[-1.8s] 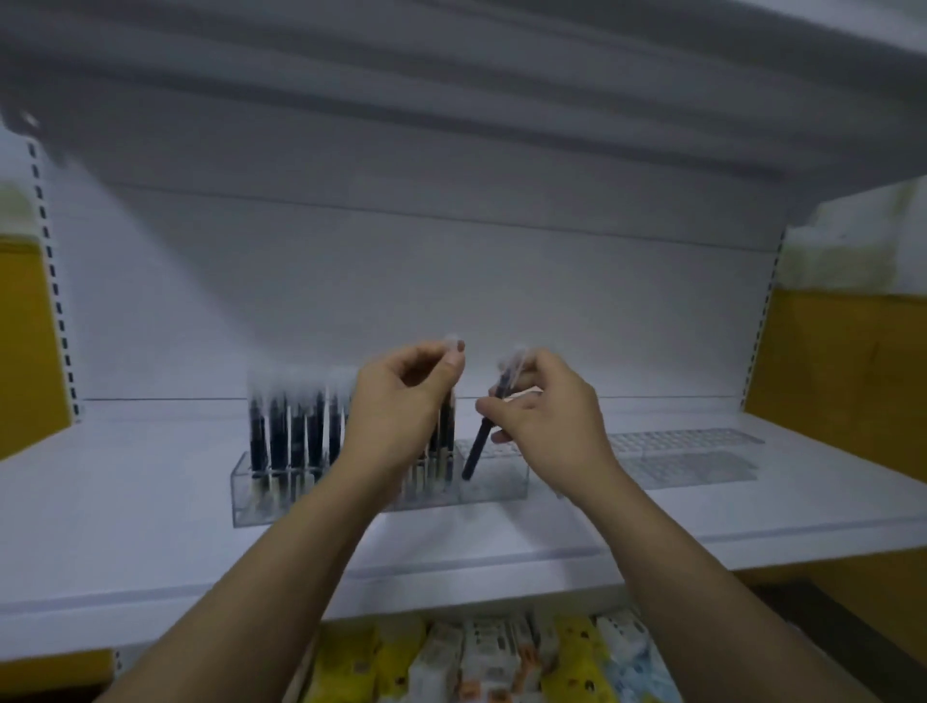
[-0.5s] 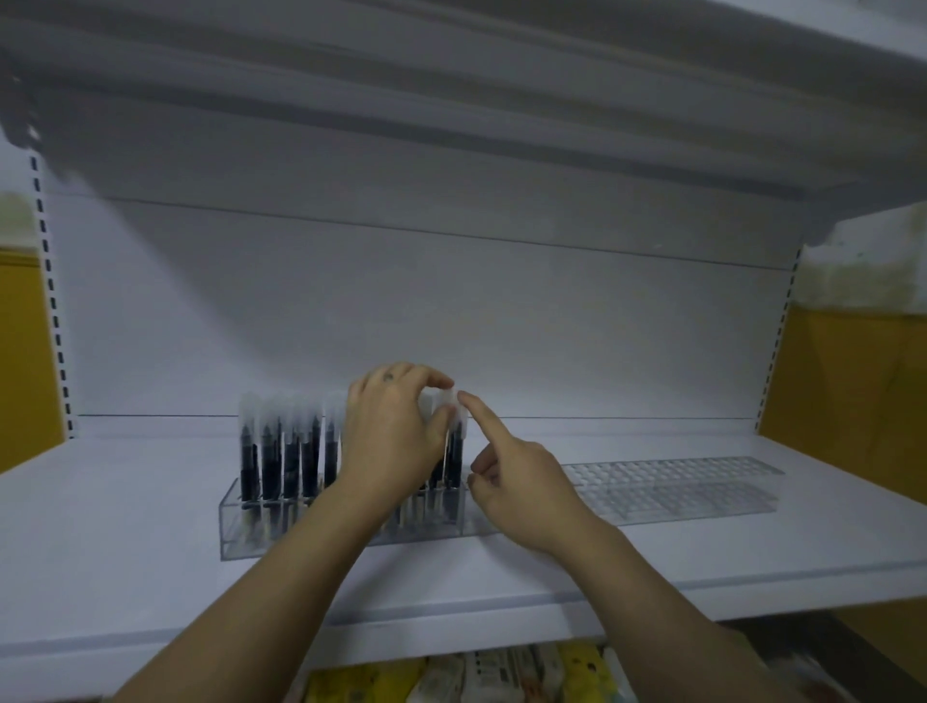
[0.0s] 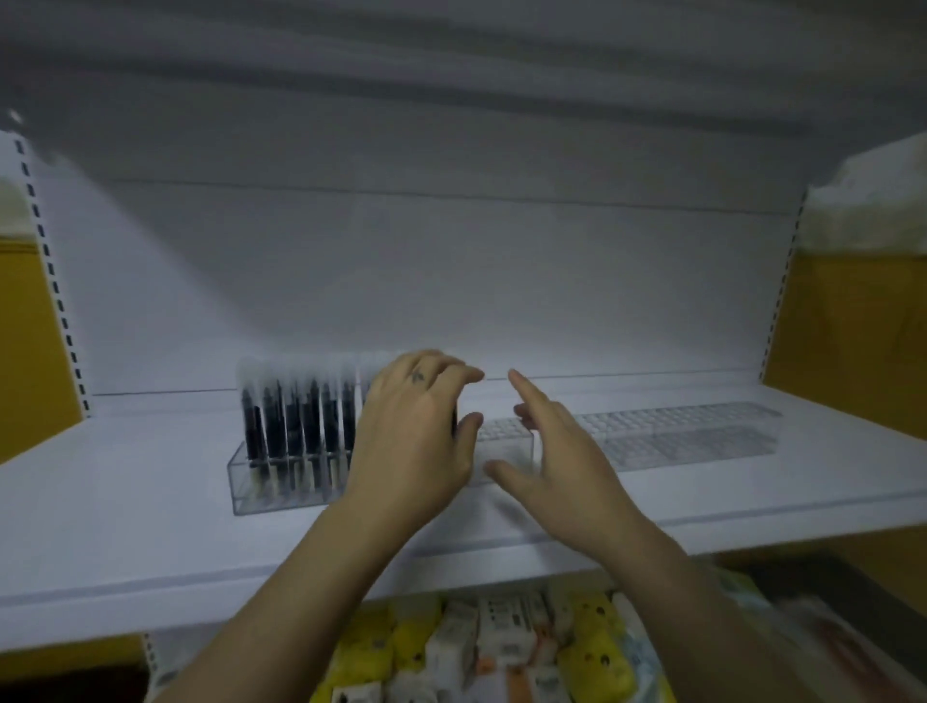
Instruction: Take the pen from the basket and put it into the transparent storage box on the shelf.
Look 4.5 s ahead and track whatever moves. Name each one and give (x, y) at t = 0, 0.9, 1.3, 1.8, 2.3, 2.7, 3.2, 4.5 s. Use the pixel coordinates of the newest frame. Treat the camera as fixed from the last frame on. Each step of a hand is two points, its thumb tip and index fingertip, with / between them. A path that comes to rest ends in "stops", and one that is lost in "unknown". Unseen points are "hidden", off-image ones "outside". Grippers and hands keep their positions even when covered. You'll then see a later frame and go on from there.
left hand: (475, 420)/(476, 376) outside outside outside outside outside outside outside
right hand: (483, 455)/(512, 357) outside outside unknown

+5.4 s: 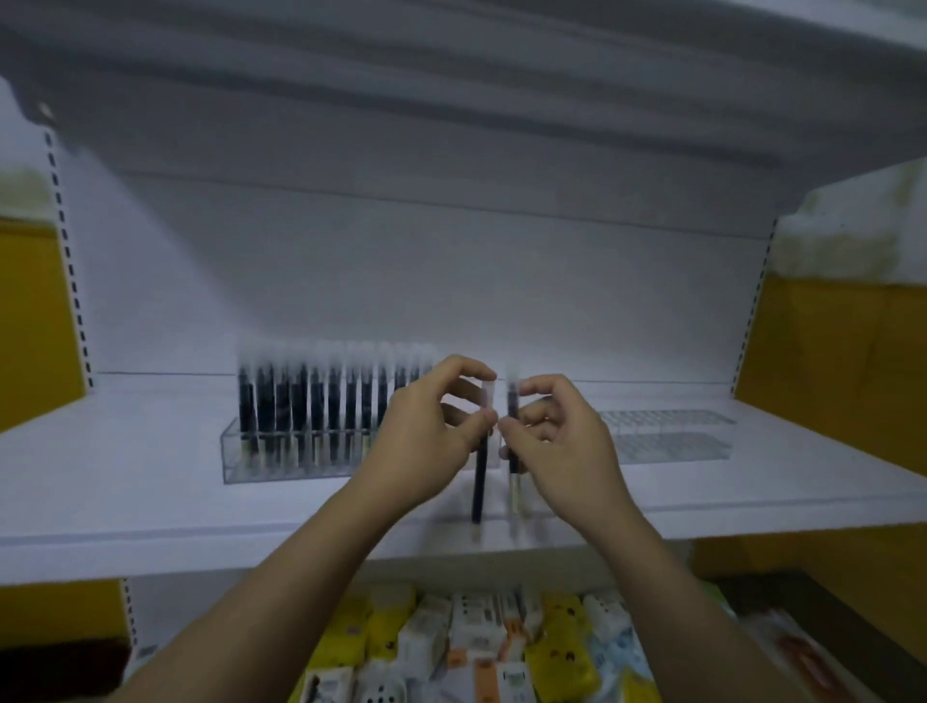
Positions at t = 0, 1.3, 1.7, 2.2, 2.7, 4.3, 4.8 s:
black pen with clear cap: (482, 451) (446, 357) (443, 372) (442, 390) (441, 396) hidden hidden
black pen with clear cap: (513, 442) (471, 358) (461, 380) (456, 384) (454, 394) hidden hidden
left hand: (493, 409)/(496, 377) (461, 321)/(459, 299) (457, 335)/(452, 321) (454, 341)/(449, 340) (449, 346)/(450, 323) outside outside
right hand: (501, 417)/(511, 391) (460, 335)/(481, 300) (462, 364)/(464, 321) (475, 365)/(454, 317) (467, 383)/(461, 328) outside outside

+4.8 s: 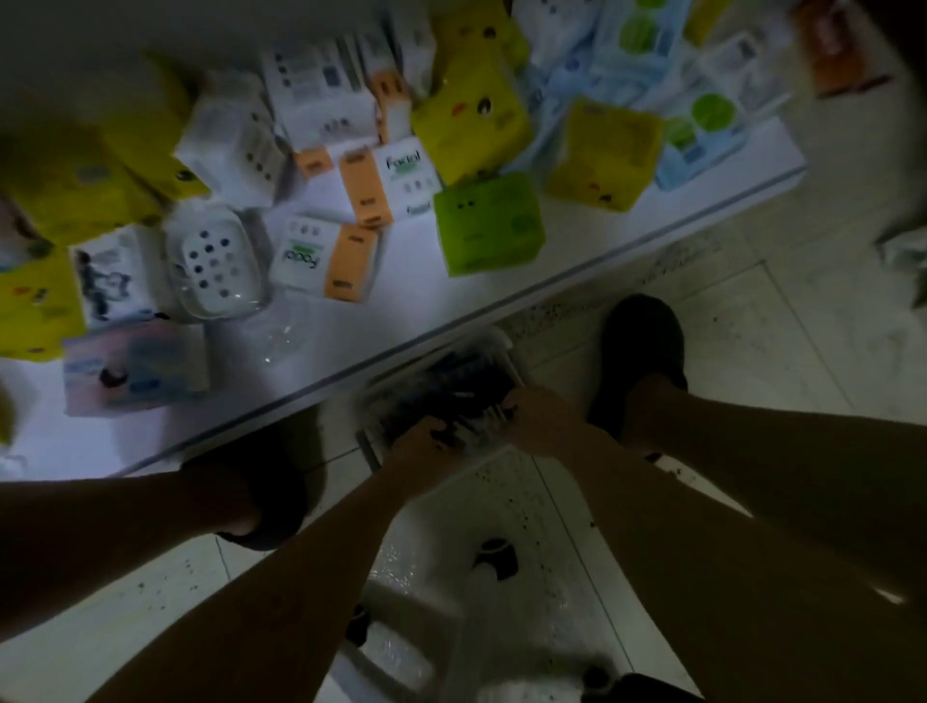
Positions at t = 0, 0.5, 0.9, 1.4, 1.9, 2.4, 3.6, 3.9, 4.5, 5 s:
left hand: (460, 451)/(446, 429) (490, 435)/(480, 416) (470, 442)/(470, 442) (434, 421)/(422, 447) (370, 377)/(398, 372) unknown
right hand: (505, 424)/(511, 409) (520, 409)/(520, 405) (535, 427)/(527, 401) (541, 405)/(550, 419) (576, 352)/(571, 373) unknown

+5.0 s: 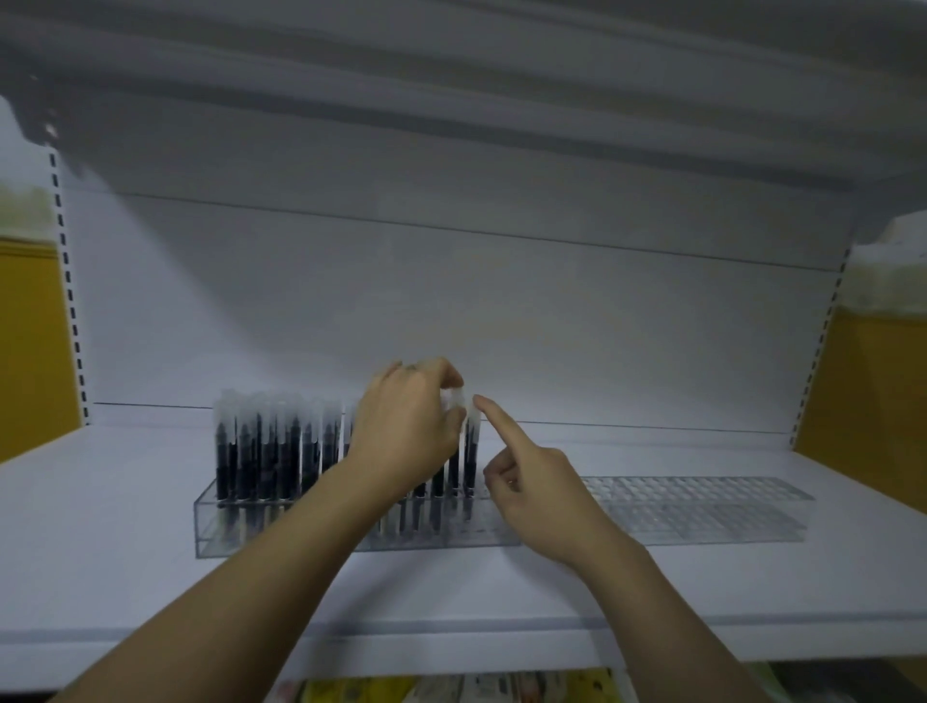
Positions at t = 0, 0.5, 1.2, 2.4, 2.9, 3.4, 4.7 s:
black pen with clear cap: (472, 454) (473, 479) hidden hidden hidden hidden hidden
left hand: (468, 395)/(462, 374) (478, 459)/(484, 422) outside outside outside outside outside
right hand: (489, 472)/(476, 390) (502, 496)/(513, 408) outside outside unknown

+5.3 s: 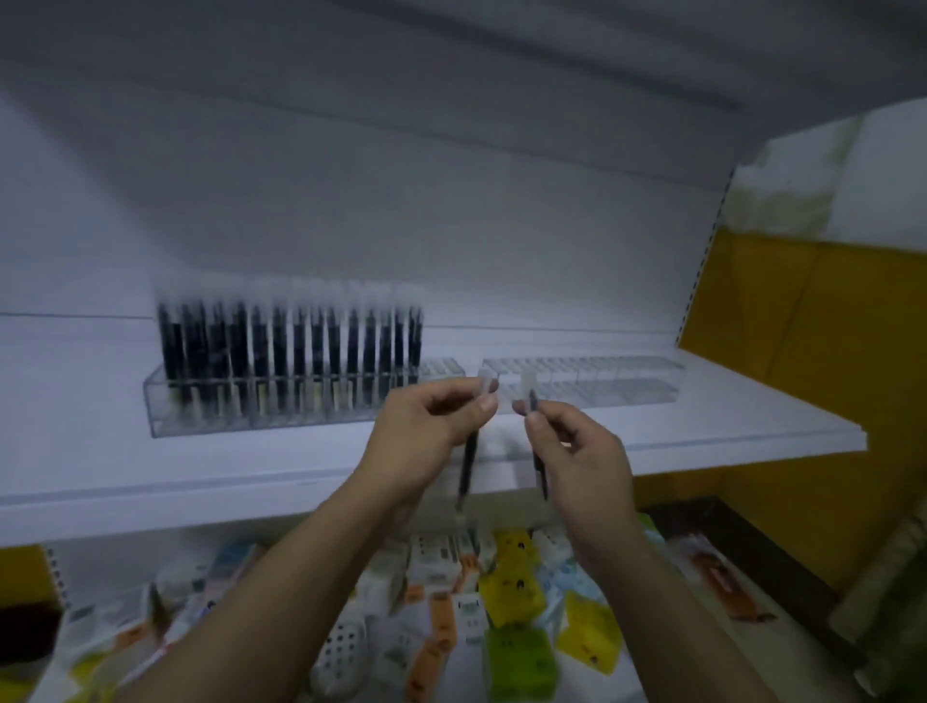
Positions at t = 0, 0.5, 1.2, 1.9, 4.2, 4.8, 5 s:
black pen with clear cap: (472, 442) (414, 292) (406, 332) hidden hidden hidden hidden
black pen with clear cap: (537, 436) (452, 300) (419, 335) hidden hidden hidden hidden
left hand: (494, 400)/(500, 384) (428, 252)/(422, 219) (424, 288)/(419, 267) (458, 383)/(466, 340) outside outside outside
right hand: (526, 412)/(515, 404) (451, 275)/(473, 219) (424, 342)/(419, 279) (486, 397)/(497, 320) outside outside outside

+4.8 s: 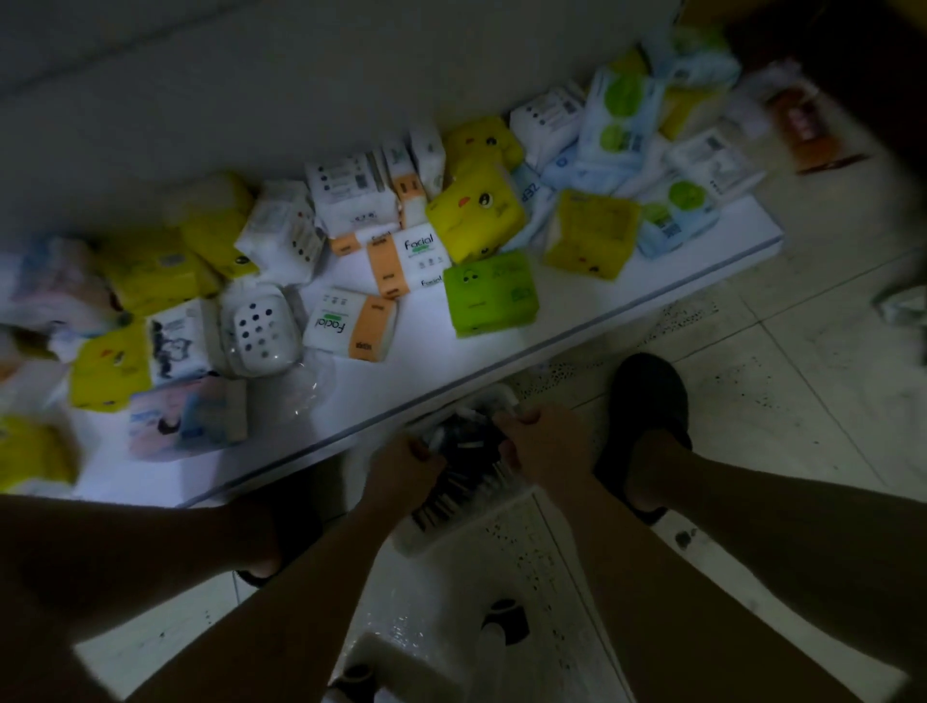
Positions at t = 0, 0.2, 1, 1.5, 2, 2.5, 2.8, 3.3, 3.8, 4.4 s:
black pen with clear cap: (422, 454) (414, 424) (69, 218) hidden hidden hidden hidden hidden hidden hidden
black pen with clear cap: (504, 425) (494, 400) (390, 118) hidden hidden hidden hidden hidden hidden hidden
left hand: (438, 455)/(427, 458) (411, 435)/(421, 436) unknown
right hand: (499, 410)/(509, 442) (499, 402)/(499, 434) (415, 157)/(340, 205) unknown

